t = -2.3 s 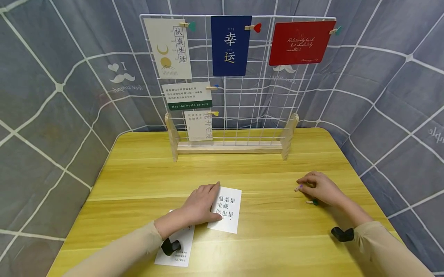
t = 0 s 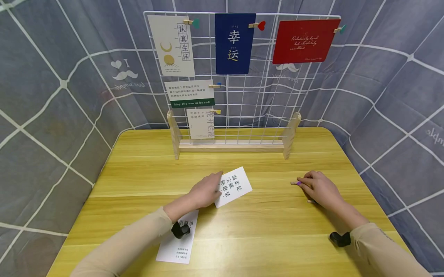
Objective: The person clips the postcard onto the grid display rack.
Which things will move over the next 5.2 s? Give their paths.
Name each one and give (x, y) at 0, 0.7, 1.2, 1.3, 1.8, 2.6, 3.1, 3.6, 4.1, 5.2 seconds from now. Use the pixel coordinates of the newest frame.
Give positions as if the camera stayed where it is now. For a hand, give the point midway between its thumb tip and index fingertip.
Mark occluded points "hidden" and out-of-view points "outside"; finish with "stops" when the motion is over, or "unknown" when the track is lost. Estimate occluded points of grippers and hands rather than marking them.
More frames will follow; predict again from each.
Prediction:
white postcard with large green characters: (231, 187) (227, 170) (229, 157) (229, 155) (233, 143) (242, 123) (246, 108) (247, 102) (250, 98) (247, 99)
wooden clip with purple heart: (296, 183) (293, 181) (287, 165) (284, 161) (274, 144) (269, 110) (271, 96) (272, 89) (272, 86) (268, 84)
left hand: (219, 182) (212, 168) (213, 160) (214, 159) (218, 149) (228, 130) (231, 117) (233, 110) (236, 107) (233, 106)
right hand: (298, 184) (295, 182) (287, 166) (285, 163) (275, 145) (269, 112) (273, 98) (276, 90) (275, 87) (272, 83)

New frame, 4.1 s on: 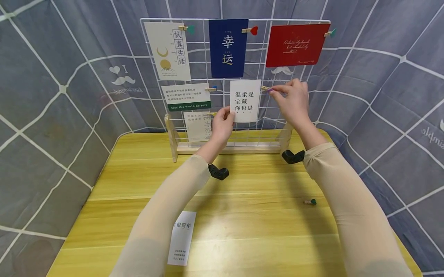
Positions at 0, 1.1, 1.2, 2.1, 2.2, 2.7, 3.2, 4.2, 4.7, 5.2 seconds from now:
left hand: (231, 109) (229, 108) (228, 108) (228, 107) (228, 107) (227, 107) (227, 107) (222, 109) (224, 112) (231, 124)
right hand: (270, 89) (266, 86) (266, 85) (265, 86) (264, 85) (264, 85) (263, 85) (268, 94) (273, 100) (276, 114)

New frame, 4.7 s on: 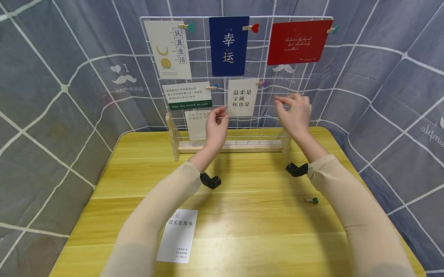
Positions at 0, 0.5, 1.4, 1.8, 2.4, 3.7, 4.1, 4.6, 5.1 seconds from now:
white postcard with a heading and small text: (177, 235) (177, 235) (177, 235) (177, 235) (177, 235) (182, 230) (194, 220) (210, 207) (216, 199)
wooden clip with dark green heart: (312, 200) (312, 200) (312, 200) (312, 200) (312, 200) (311, 201) (307, 198) (297, 196) (281, 186)
left hand: (225, 111) (232, 123) (217, 144) (205, 167) (187, 207) (182, 231) (193, 221) (209, 208) unknown
right hand: (274, 98) (278, 112) (288, 134) (298, 155) (310, 184) (310, 200) (307, 198) (296, 195) (281, 186)

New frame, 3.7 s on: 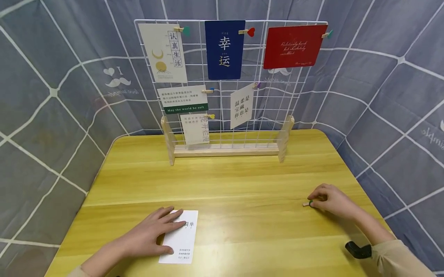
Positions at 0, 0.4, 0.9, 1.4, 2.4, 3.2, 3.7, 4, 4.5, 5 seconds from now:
white postcard with a heading and small text: (179, 236) (191, 226) (207, 211) (213, 203) (222, 190) (221, 190) (224, 183) (229, 178) (233, 171) (248, 161)
wooden clip with dark green heart: (308, 204) (304, 201) (295, 199) (278, 189) (273, 181) (273, 181) (272, 181) (273, 181) (282, 169) (296, 150)
left hand: (178, 237) (189, 226) (205, 212) unknown
right hand: (307, 202) (304, 201) (293, 198) (278, 189) (273, 180) (273, 181) (273, 183) (274, 181) (283, 169) (297, 151)

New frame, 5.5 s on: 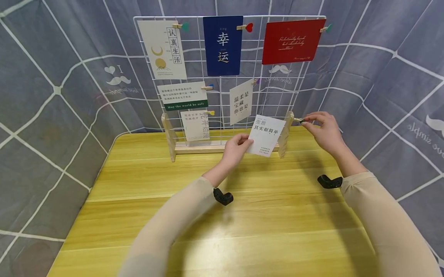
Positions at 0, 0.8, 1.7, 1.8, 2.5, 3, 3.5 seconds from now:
white postcard with a heading and small text: (265, 136) (278, 114) (282, 103) stops
wooden clip with dark green heart: (299, 120) (308, 100) (307, 91) (308, 91) (306, 90) stops
left hand: (250, 139) (263, 117) (266, 107) (266, 107) (268, 105) stops
right hand: (302, 122) (311, 102) (311, 94) (311, 93) (308, 92) (307, 90) (306, 88)

